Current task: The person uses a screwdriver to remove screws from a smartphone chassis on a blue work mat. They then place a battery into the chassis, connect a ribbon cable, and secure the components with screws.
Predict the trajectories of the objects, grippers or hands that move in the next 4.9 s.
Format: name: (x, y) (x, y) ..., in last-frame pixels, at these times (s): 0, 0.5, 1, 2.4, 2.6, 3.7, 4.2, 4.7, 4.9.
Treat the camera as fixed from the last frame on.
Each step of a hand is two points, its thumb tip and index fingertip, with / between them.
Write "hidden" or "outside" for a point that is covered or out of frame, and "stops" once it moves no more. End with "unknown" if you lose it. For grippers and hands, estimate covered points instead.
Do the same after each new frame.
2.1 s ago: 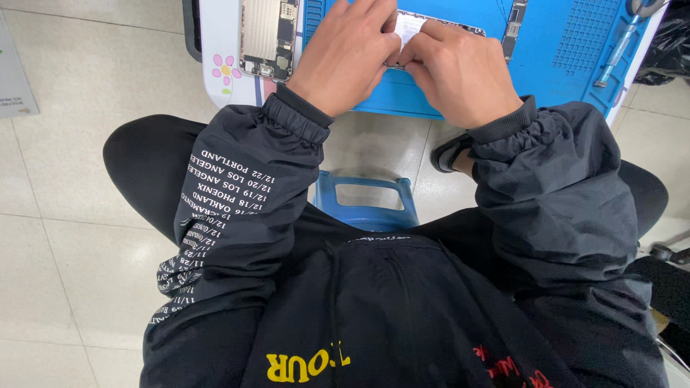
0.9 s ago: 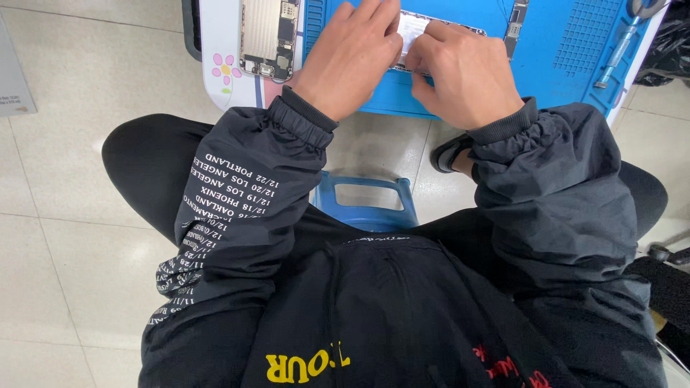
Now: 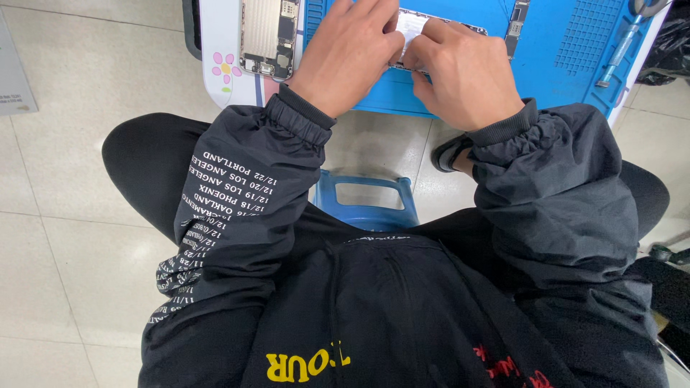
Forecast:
white phone screen assembly with metal backplate: (415, 41) (416, 41) (420, 42) (435, 19) (435, 22) (435, 33) stops
left hand: (378, 40)/(377, 55) (382, 41)/(373, 64) (382, 43)/(378, 64) (402, 41)/outside (397, 32)/(417, 8) (391, 36)/(413, 28) (389, 39)/(417, 27) (392, 34)/(410, 31) (389, 32)/(411, 26)
right hand: (417, 62)/(414, 61) (413, 67)/(398, 54) (452, 24)/(447, 17) outside (461, 2)/(452, 5) (421, 60)/(412, 49) (429, 58)/(410, 48) (428, 65)/(410, 50) (426, 56)/(414, 48)

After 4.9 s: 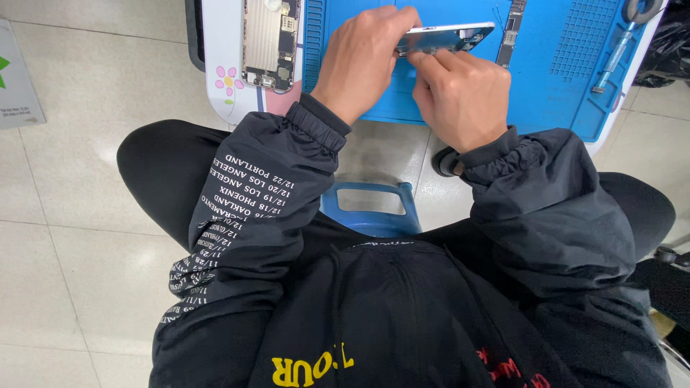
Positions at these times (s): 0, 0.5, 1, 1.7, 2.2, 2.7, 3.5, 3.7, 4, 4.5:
white phone screen assembly with metal backplate: (432, 40) (432, 39) (431, 43) (443, 39) (448, 38) stops
light blue precision screwdriver: (616, 57) (616, 57) (616, 57) (664, 54) outside outside outside outside outside outside
left hand: (387, 42)/(408, 36) (390, 45)/(407, 35) (393, 40)/(408, 32) (446, 18)/(405, 51) (445, 15)/(464, 6) (444, 17)/(461, 21) (443, 18)/(459, 23) (443, 18)/(459, 23) (443, 18)/(456, 24) (462, 10)/outside
right hand: (423, 65)/(411, 57) (427, 64)/(419, 62) (626, 18)/(623, 17) (614, 59)/(623, 66) outside outside outside outside outside outside

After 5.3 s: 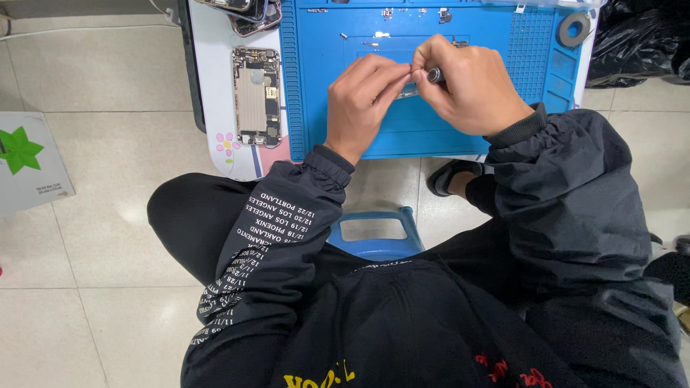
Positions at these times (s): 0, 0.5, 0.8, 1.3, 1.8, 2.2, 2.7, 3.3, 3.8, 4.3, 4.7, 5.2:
light blue precision screwdriver: (436, 75) (436, 79) (440, 84) (451, 89) (456, 91) (454, 95) (531, 64) (475, 53) stops
left hand: (408, 74)/(408, 73) (408, 77)/(409, 78) (407, 77)/(410, 75) (409, 78)/(412, 82) (413, 83)/(414, 91) (414, 86)/(418, 95) (417, 87)/(418, 97) (418, 82)/(416, 89) (417, 80)/(417, 87) (416, 80)/(416, 87) (417, 80)/(417, 86) (414, 94)/(408, 83)
right hand: (419, 74)/(419, 68) (420, 77)/(421, 71) (421, 80)/(417, 73) (427, 83)/(418, 78) (433, 90)/(428, 82) (435, 93)/(430, 90) (515, 52)/(491, 38) (464, 38)/(456, 59) (457, 38)/(452, 61) stops

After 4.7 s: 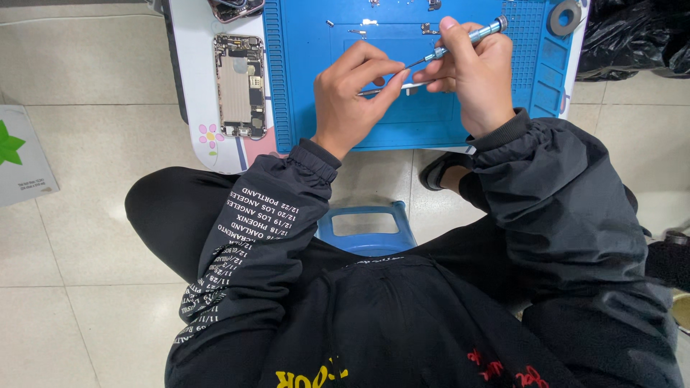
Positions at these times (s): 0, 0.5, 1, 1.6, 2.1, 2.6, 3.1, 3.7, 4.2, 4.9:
white phone screen assembly with metal backplate: (399, 87) (396, 86) (380, 80) (372, 80) (369, 80) (368, 80) (368, 79) (370, 80) (368, 80) (364, 79)
light blue precision screwdriver: (457, 44) (459, 40) (449, 25) (405, 62) (395, 67) (394, 67) (392, 68) (384, 78) (378, 74) (372, 73)
left hand: (403, 68)/(403, 74) (400, 82)/(394, 71) (348, 84)/(370, 71) (347, 84)/(364, 74) (357, 88)/(361, 78) (353, 87)/(362, 75) (350, 87)/(362, 75) (350, 88)/(361, 72) (351, 82)/(364, 57) (347, 84)/(360, 64)
right hand: (443, 24)/(438, 48) (445, 23)/(437, 46) (477, 27)/(440, 16) (379, 69)/(394, 63) (372, 66)/(385, 68) (371, 66)/(385, 69) (369, 66)/(383, 69) (364, 71)/(368, 66) (361, 65)/(366, 62) (363, 61)/(364, 61)

